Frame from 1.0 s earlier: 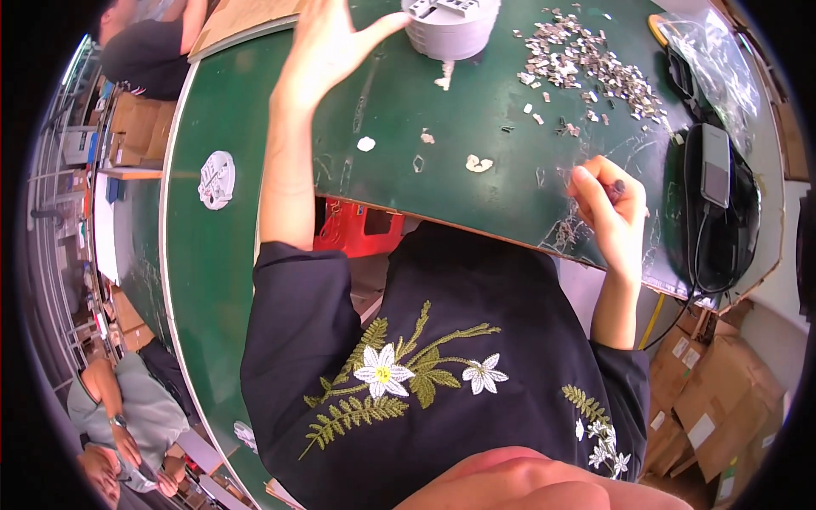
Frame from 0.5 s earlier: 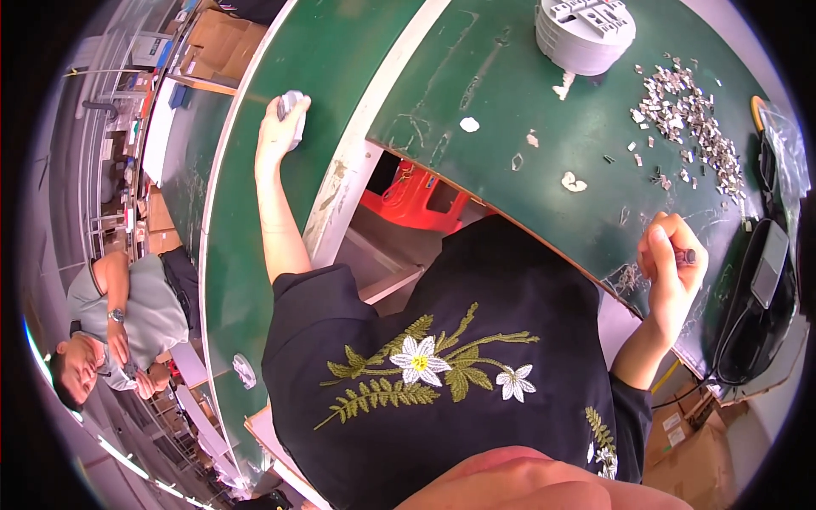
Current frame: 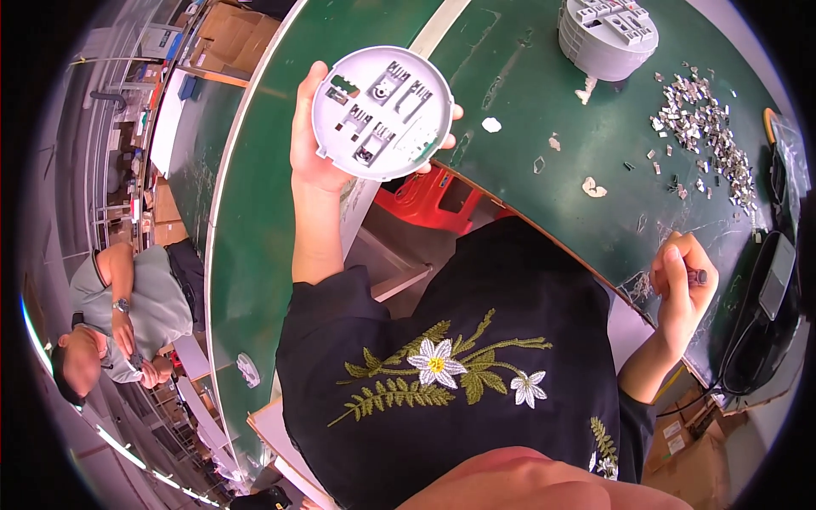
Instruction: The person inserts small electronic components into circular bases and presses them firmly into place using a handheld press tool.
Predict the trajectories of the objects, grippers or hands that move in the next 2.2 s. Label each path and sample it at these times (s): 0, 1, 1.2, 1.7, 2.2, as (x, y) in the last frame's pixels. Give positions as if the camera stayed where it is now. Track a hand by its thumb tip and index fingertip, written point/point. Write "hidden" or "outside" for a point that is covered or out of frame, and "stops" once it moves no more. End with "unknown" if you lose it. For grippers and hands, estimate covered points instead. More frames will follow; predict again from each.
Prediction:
round white plastic base: (381, 112) (341, 119) stops
round white plastic base: (612, 23) (612, 23) (621, 76) (617, 209) (619, 238)
small dark handheld press tool: (695, 277) (647, 267) (646, 234) (698, 210) (693, 275)
left hand: (310, 66)/(412, 65) (576, 47)/(538, 0) (642, 74)/(618, 54) (596, 247)/(633, 160) (611, 282)/(618, 189)
right hand: (664, 249)/(657, 265) (617, 251)/(612, 251) (632, 228)/(632, 215) (677, 202)/(675, 186) (669, 255)/(669, 240)

